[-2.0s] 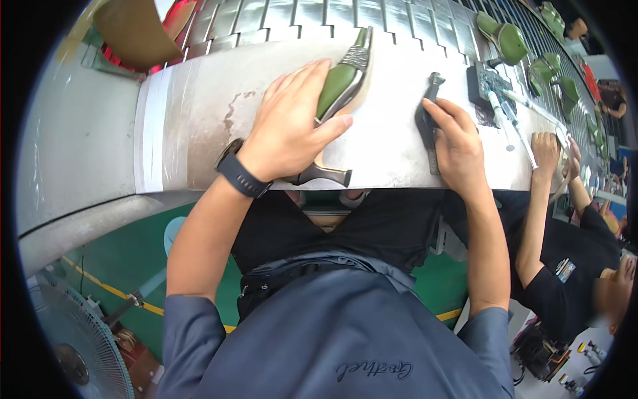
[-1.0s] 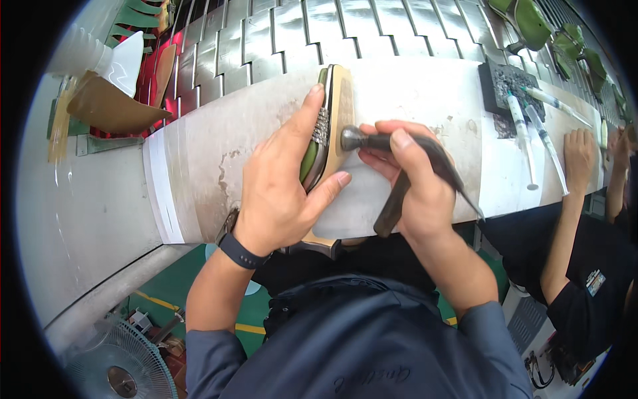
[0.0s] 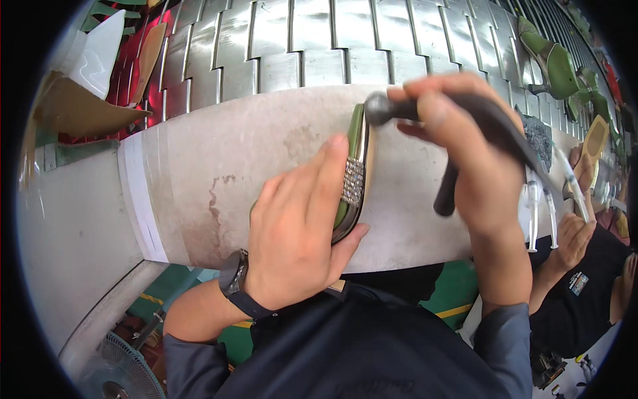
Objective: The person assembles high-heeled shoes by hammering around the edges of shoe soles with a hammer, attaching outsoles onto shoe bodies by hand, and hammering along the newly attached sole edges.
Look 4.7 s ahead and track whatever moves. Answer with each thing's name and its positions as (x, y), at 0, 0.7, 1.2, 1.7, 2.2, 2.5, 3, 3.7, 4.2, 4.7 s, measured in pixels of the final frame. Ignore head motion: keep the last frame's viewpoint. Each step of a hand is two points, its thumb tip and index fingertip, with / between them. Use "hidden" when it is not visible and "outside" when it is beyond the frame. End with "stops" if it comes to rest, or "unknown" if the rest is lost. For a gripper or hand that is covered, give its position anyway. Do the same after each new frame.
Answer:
green high-heeled shoe with rhinestone strap and tan sole: (346, 199) (345, 206) (339, 199) (319, 211) (324, 219) (346, 209) (361, 205) (348, 207) (350, 207) (262, 311)
black cobbler's hammer: (469, 125) (441, 227) (375, 294) (370, 297) (381, 294) (449, 237) (436, 260) (456, 210) (467, 195) (460, 165)
left hand: (350, 222)/(340, 127) (357, 214)/(346, 122) (345, 218)/(333, 129) (322, 211)/(317, 158) (319, 212)/(319, 164) (366, 217)/(342, 135) (363, 216)/(345, 141) (362, 209)/(345, 139) (361, 213)/(341, 136) (344, 310)/(148, 202)
right hand: (432, 101)/(412, 88) (405, 231)/(400, 191) (337, 272)/(350, 254) (340, 278)/(345, 262) (351, 284)/(347, 265) (434, 226)/(426, 191) (400, 242)/(402, 211) (407, 191)/(402, 168) (414, 174)/(406, 154) (437, 136)/(427, 126)

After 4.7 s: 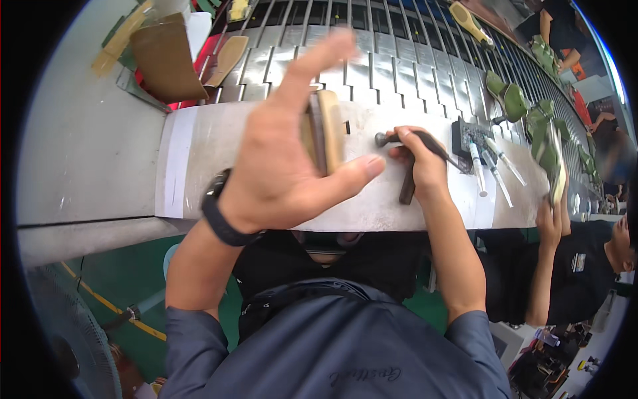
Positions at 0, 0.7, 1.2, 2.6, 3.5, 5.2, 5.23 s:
green high-heeled shoe with rhinestone strap and tan sole: (321, 132) (331, 147) (306, 171) (296, 185) (295, 186) (302, 186) (304, 185)
black cobbler's hammer: (419, 148) (361, 179) (328, 140) (329, 217) (322, 288) (298, 128) (297, 125)
left hand: (358, 149)/(336, 51) (382, 159)/(373, 88) (362, 186)/(364, 112) (317, 234)/(314, 224) (318, 225)/(311, 212) (335, 233)/(319, 219) (334, 234)/(321, 221)
right hand: (402, 128)/(396, 126) (401, 211)/(406, 168) (398, 194)/(401, 134) (351, 253)/(346, 232) (326, 299)/(320, 280) (336, 162)/(335, 157) (335, 161)/(333, 153)

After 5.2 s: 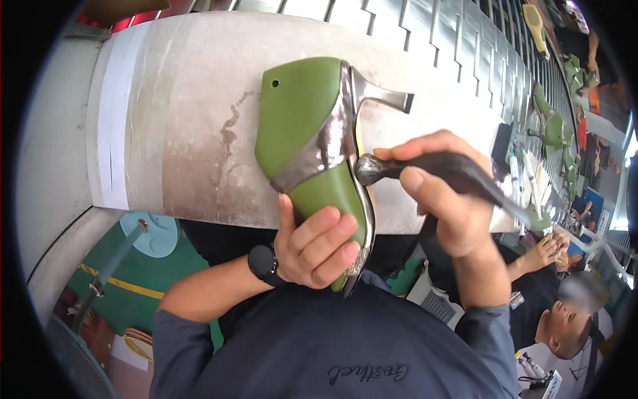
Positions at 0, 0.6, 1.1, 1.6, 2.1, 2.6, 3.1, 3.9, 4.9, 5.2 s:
green high-heeled shoe with rhinestone strap and tan sole: (321, 168) (317, 164) (323, 170) (308, 245) (320, 309) (337, 303) (354, 314) (429, 142) (493, 32) (493, 32)
black cobbler's hammer: (444, 172) (441, 139) (447, 151) (457, 181) stops
tan outsole with metallic heel: hidden hidden hidden outside outside outside outside outside outside (444, 2)
left hand: (354, 241)/(352, 241) (348, 246)/(352, 242) (356, 232)/(343, 223) (184, 283)/(208, 201) (292, 352)/(310, 246) (324, 358)/(339, 337) (361, 356)/(393, 263) (276, 167)/(252, 104) outside (412, 37)/(411, 15)
right hand: (404, 173)/(397, 152) (392, 142)/(389, 124) (403, 148)/(396, 132) (463, 221)/(407, 188) (349, 293)/(374, 301) (350, 286)/(365, 250) (379, 293)/(339, 237) (469, 179)/(433, 130) (426, 61)/(425, 59) (452, 27)/(413, 18)

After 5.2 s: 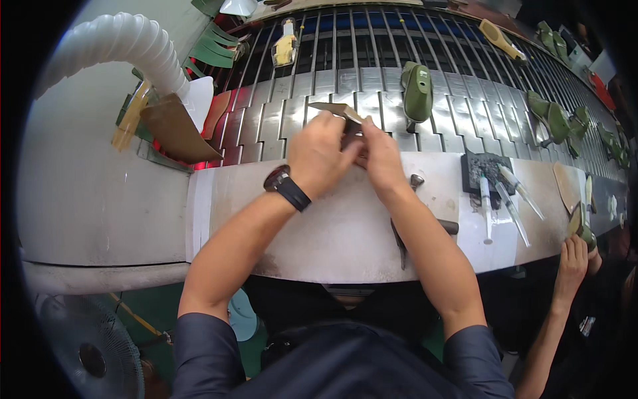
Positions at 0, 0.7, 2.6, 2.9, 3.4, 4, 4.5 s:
tan outsole with metallic heel: (341, 114) (353, 102) (326, 193) (326, 202) (342, 311) (247, 348) (211, 336)
shoe body on green last with yellow underside: (285, 46) (283, 41) (201, 217) (201, 220) (226, 243) (252, 273) (236, 281)
left hand: (353, 140)/(343, 128) (298, 54)/(265, 45) (166, 179)/(180, 147) (167, 186)/(187, 152) (185, 203)/(210, 161) (239, 283)/(270, 223) (229, 350)/(267, 243)
right hand: (365, 120)/(352, 126) (360, 151)/(365, 141) (335, 210)/(342, 232) (344, 240)/(354, 217) (362, 307)/(354, 293) (288, 334)/(275, 317) (274, 330)/(257, 315)

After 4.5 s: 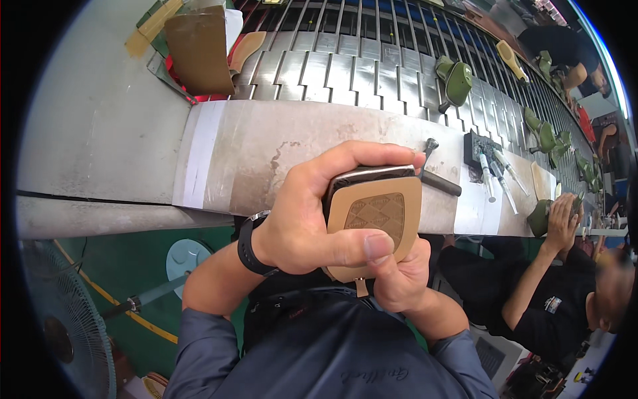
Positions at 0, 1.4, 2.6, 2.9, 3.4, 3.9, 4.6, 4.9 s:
tan outsole with metallic heel: (371, 229) (387, 229) (362, 222) (311, 252) (267, 235) (291, 180) (297, 163) (318, 180)
shoe body on green last with yellow underside: (359, 182) (362, 190) (345, 171) (304, 207) (286, 208) (281, 156) (317, 145) (334, 188)
left hand: (389, 245)/(400, 147) (385, 209)/(411, 146) (332, 178)/(360, 135) (286, 214)/(299, 189) (246, 163)/(259, 145) (270, 76)/(296, 59) (289, 64)/(319, 54) (334, 78)/(366, 72)
right hand: (374, 244)/(348, 232) (393, 236)/(366, 220) (392, 220)/(369, 217) (327, 260)/(337, 271) (292, 249)/(308, 260) (308, 195)/(308, 214) (310, 180)/(312, 197) (348, 159)/(369, 119)

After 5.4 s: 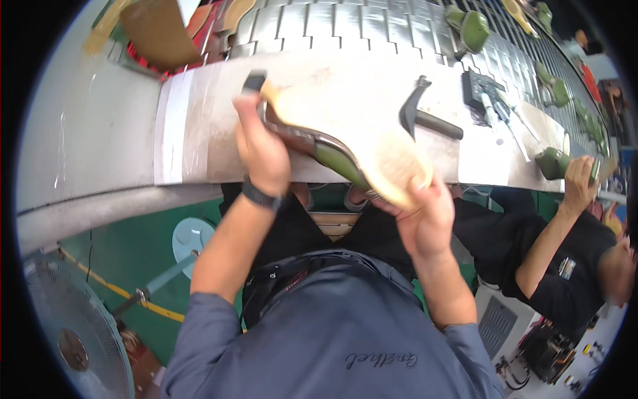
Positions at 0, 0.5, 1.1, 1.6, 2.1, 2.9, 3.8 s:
tan outsole with metallic heel: (354, 140) (330, 138) (328, 147) (304, 147) (306, 142) (339, 137) (343, 144)
shoe body on green last with yellow underside: (329, 152) (300, 149) (294, 140) (289, 141) (288, 140) (312, 141) (314, 151)
left hand: (233, 101)/(274, 84) (276, 45)/(316, 57) (268, 47)/(318, 68) (253, 64)/(320, 78) (261, 72)/(322, 80) (326, 38)/(344, 61) (337, 58)/(351, 62)
right hand: (411, 173)/(402, 146) (339, 171)/(340, 153) (326, 164)/(343, 140) (326, 122)/(308, 100) (325, 119)/(309, 94) (321, 79)/(355, 85) (339, 113)/(345, 123)

